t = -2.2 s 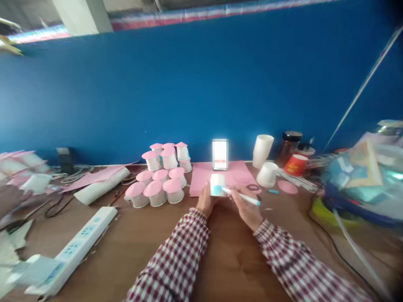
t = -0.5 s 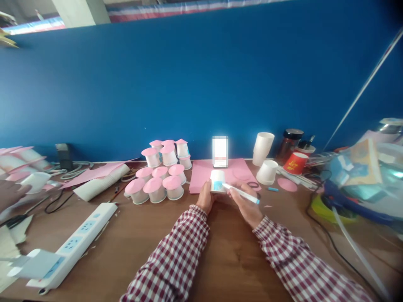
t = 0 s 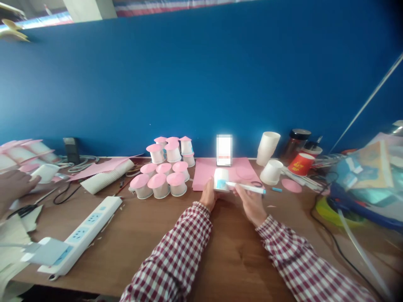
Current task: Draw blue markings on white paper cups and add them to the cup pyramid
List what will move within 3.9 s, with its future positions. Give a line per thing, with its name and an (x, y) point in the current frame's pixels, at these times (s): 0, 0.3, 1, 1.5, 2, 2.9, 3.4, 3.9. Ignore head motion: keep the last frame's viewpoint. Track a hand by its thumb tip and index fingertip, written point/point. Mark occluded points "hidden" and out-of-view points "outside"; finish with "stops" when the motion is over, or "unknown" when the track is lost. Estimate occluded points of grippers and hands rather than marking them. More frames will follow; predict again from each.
right hand: (235, 184)/(233, 185) (236, 183)/(234, 184) (235, 184)/(233, 185) (235, 186)/(232, 187) (235, 186)/(234, 190) (235, 185)/(234, 190) (236, 184)/(236, 192) (238, 183)/(238, 189)

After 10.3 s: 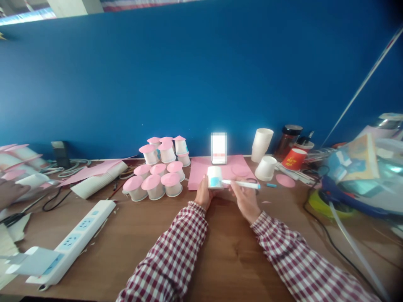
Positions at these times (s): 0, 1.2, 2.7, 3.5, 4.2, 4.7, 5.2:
right hand: (232, 180)/(230, 181) (236, 179)/(232, 186) (235, 180)/(235, 191) (234, 180)/(234, 191) (234, 181)/(233, 191) (234, 180)/(234, 192) (238, 178)/(235, 181)

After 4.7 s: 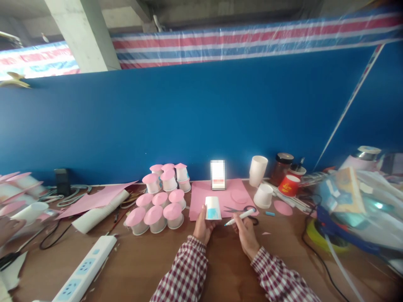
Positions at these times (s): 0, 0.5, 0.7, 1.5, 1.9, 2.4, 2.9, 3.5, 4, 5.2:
right hand: (234, 213)/(235, 224) (238, 210)/(235, 212) (233, 215)/(232, 214) (231, 217)/(230, 217) (229, 217)/(229, 219) (229, 217)/(229, 219) (228, 218)/(228, 220) stops

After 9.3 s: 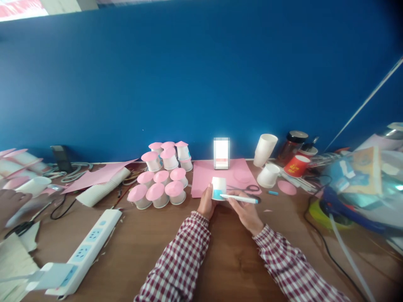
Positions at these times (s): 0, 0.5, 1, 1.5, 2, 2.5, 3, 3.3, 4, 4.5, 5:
right hand: (229, 198)/(228, 195) (229, 199)/(228, 198) (230, 198)/(229, 194) (229, 201)/(226, 198) (229, 200)/(227, 198) (229, 200)/(227, 198) (231, 199)/(230, 198) (229, 200)/(228, 198) (237, 193)/(235, 192) stops

